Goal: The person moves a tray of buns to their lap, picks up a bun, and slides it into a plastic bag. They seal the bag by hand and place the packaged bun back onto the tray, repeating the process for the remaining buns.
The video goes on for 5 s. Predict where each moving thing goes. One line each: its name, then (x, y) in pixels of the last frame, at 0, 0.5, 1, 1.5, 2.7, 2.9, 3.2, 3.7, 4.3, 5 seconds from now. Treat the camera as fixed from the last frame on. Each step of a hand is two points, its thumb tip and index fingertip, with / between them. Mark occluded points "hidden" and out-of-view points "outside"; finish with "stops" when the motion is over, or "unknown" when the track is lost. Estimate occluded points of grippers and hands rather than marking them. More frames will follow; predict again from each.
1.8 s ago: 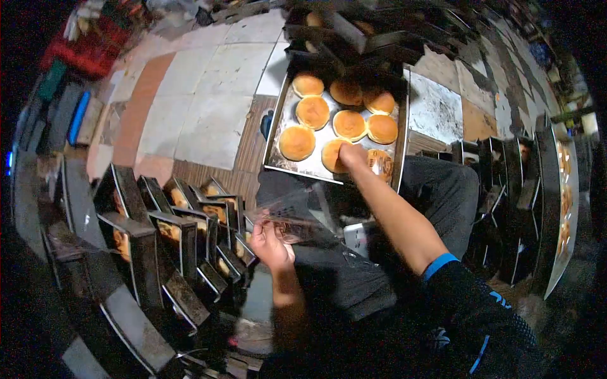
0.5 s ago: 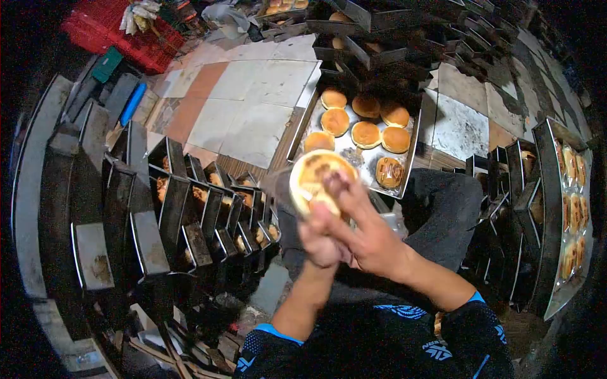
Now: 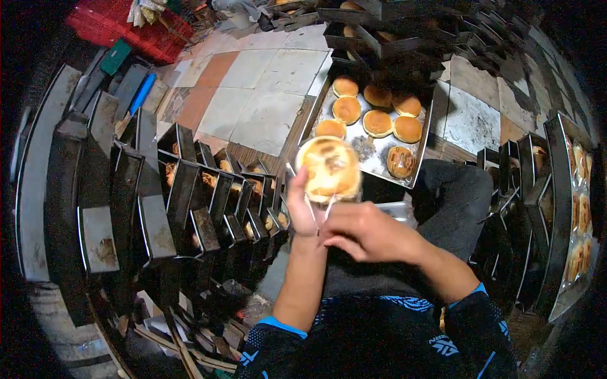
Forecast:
round golden bun: (328, 169) (340, 216) (309, 195) (319, 214) (360, 147) stops
round golden bun: (330, 130) (330, 130) (330, 130) (330, 130) (330, 130) (330, 130) (330, 130) (334, 136) (346, 146) (314, 160)
clear printed plastic bag: (326, 180) (336, 210) (310, 200) (319, 214) (360, 147) stops
clear printed plastic bag: hidden hidden hidden hidden (385, 223) (386, 210) (333, 181) (325, 189) (318, 185) (314, 156)
left hand: (290, 170)/(315, 151) (299, 205)/(308, 189) (269, 200)/(265, 196) (284, 230)/(283, 229) (378, 211)/(375, 207) (369, 198)/(366, 189) (299, 178)/(299, 176) (284, 184)/(286, 183) (280, 181)/(284, 180) (313, 185)/(315, 145)
right hand: (334, 253)/(334, 243) (339, 193)/(340, 187) (314, 183)/(315, 179) (331, 192)/(338, 204) (393, 206)/(394, 203) (412, 177)/(410, 172) (360, 153)/(359, 153) (314, 130)/(317, 128) (355, 141)/(349, 128) (337, 215)/(317, 179)

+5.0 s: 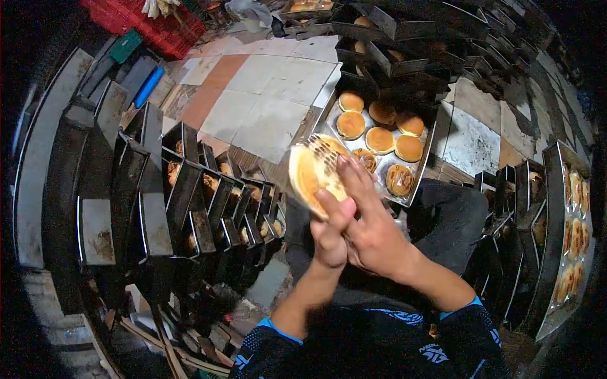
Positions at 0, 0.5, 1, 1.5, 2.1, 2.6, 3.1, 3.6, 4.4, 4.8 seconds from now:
round golden bun: (320, 174) (312, 187) (334, 224) (302, 205) (317, 236) (330, 175) (335, 149) stops
bun with scorched underside: (411, 125) (411, 125) (411, 125) (411, 125) (411, 125) (411, 125) (411, 125) (411, 125) (414, 124) (423, 112)
clear printed plastic bag: (320, 171) (314, 196) (333, 221) (304, 215) (317, 236) (331, 175) (335, 149) stops
clear printed plastic bag: hidden hidden hidden hidden hidden hidden (378, 234) (363, 196) (327, 198) (329, 178)
left hand: (319, 200)/(322, 160) (285, 179)/(309, 164) (301, 218)/(303, 202) (278, 219)/(274, 213) (284, 251)/(280, 250) (267, 197)/(271, 196) (374, 227)/(371, 225) (331, 183)/(331, 182) (286, 182)/(296, 183) (297, 171)/(302, 174)
right hand: (339, 230)/(323, 195) (342, 271)/(339, 261) (338, 208)/(341, 199) (317, 200)/(319, 197) (340, 224)/(345, 233) (331, 160)/(333, 160) (382, 225)/(384, 221) (398, 181)/(397, 178) (418, 115)/(417, 114) (440, 107)/(431, 105)

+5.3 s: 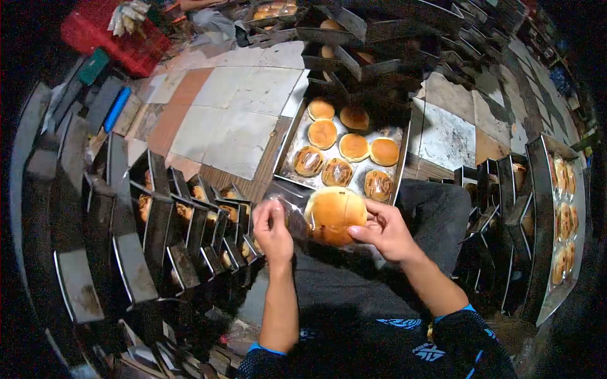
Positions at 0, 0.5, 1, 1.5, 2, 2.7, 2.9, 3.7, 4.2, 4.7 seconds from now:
bun with scorched underside: (336, 216) (281, 261) (266, 220) (294, 235) (297, 226) (279, 232) (289, 232) (293, 227) (278, 229) (279, 225)
clear printed plastic bag: (313, 216) (251, 253) (273, 233) (274, 231) (280, 201) (259, 197) (271, 190) (263, 190) (251, 189) (249, 187)
left hand: (274, 207)/(279, 201) (244, 306)/(245, 221) (229, 236)/(257, 196) (239, 239)/(275, 205) (260, 258)/(289, 197) (258, 254)/(271, 198) (269, 251)/(281, 198) (273, 245)/(287, 194) (259, 243)/(272, 196) (260, 242)/(274, 195)
right hand: (353, 236)/(344, 209) (331, 289)/(305, 280) (342, 274)/(331, 260) (322, 268)/(322, 253) (310, 264)/(311, 262) (322, 256)/(323, 243) (321, 250)/(321, 239) (330, 260)/(331, 248) (351, 248)/(352, 238) (338, 255)/(331, 238)

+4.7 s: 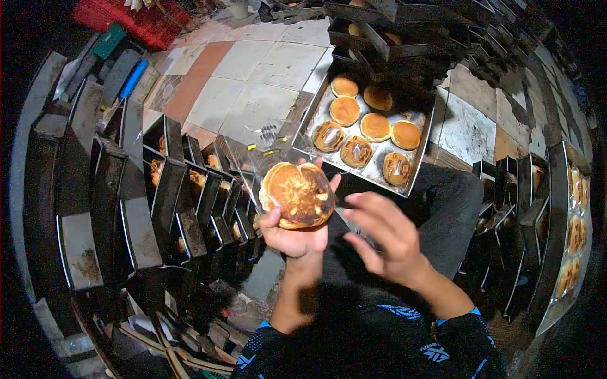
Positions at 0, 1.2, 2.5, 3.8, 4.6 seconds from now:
bun with scorched underside: (297, 195) (436, 320) hidden hidden hidden
clear printed plastic bag: (268, 152) (393, 157) hidden hidden (333, 193)
left hand: (276, 210)/(294, 163) (386, 161)/(381, 155) (430, 154)/(422, 153) (311, 168)/(312, 165) (285, 170)/(291, 174)
right hand: (356, 230)/(352, 212) (444, 326)/(442, 320) (432, 316)/(431, 316) (582, 261)/(583, 257) (568, 248)/(568, 248)

